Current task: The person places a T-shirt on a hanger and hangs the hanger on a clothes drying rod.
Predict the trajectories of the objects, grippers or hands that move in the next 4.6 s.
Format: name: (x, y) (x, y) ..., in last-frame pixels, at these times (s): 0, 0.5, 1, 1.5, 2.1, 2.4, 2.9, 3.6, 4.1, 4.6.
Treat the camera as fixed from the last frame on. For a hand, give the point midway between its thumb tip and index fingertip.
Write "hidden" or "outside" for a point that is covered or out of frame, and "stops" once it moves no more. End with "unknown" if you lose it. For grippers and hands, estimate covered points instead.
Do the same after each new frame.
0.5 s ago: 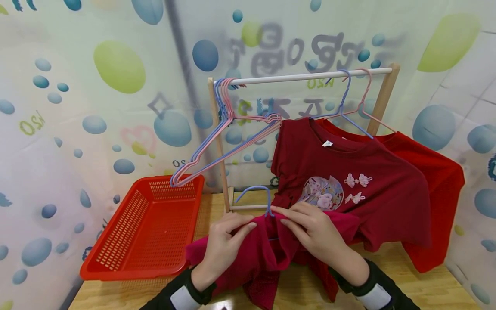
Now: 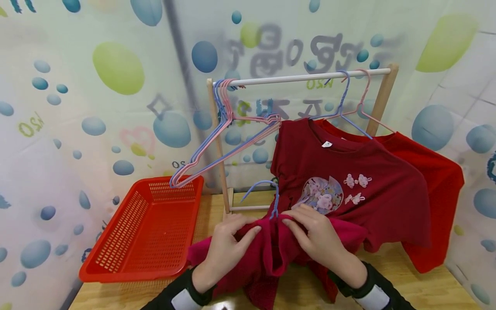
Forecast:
magenta T-shirt: (267, 253) (260, 250) (260, 250) (261, 256) (265, 258) (265, 259) (266, 261) (268, 261) (272, 254) (278, 248)
blue plastic hanger: (275, 215) (289, 207) (300, 206) (310, 209) (300, 209) (289, 211) (283, 214) (274, 209) (262, 201) (254, 194)
left hand: (268, 226) (241, 208) (219, 227) (205, 216) (217, 215) (239, 228) (236, 229) (227, 226) (218, 223) (213, 221)
right hand: (289, 220) (302, 211) (313, 209) (325, 211) (312, 212) (303, 214) (300, 217) (314, 222) (341, 218) (372, 215)

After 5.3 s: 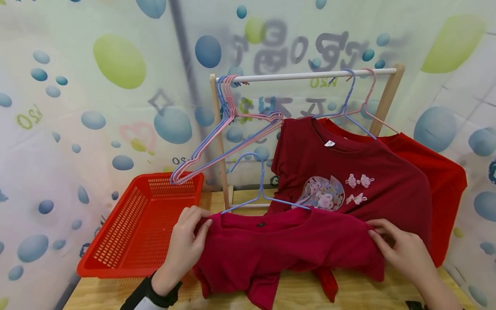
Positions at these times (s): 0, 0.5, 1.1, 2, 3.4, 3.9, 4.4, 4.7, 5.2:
blue plastic hanger: (261, 198) (270, 202) (276, 204) (308, 190) (274, 197) (264, 190) (268, 192) (276, 195) (285, 197)
left hand: (218, 220) (224, 220) (235, 214) (204, 212) (232, 215) (225, 212) (227, 213) (233, 215) (241, 211)
right hand: (375, 227) (337, 222) (336, 222) (363, 217) (346, 218) (372, 220) (379, 232) (366, 228) (353, 231)

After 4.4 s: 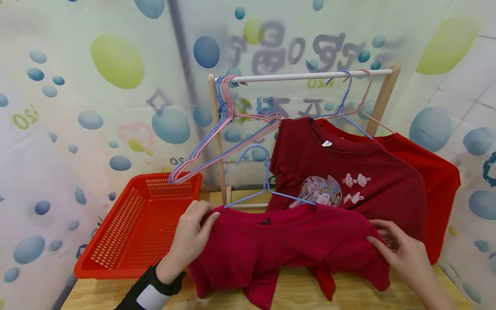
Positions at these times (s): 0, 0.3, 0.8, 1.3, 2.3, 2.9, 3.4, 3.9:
magenta T-shirt: (279, 245) (279, 247) (280, 249) (283, 240) (301, 207) (308, 189) (315, 175) hidden
blue plastic hanger: (267, 191) (274, 195) (283, 196) (301, 186) (333, 143) (342, 116) (342, 100) hidden
left hand: (226, 212) (231, 214) (239, 211) (237, 209) (233, 217) stops
right hand: (376, 231) (363, 227) (350, 229) (365, 229) (382, 197) (385, 168) (386, 149) unknown

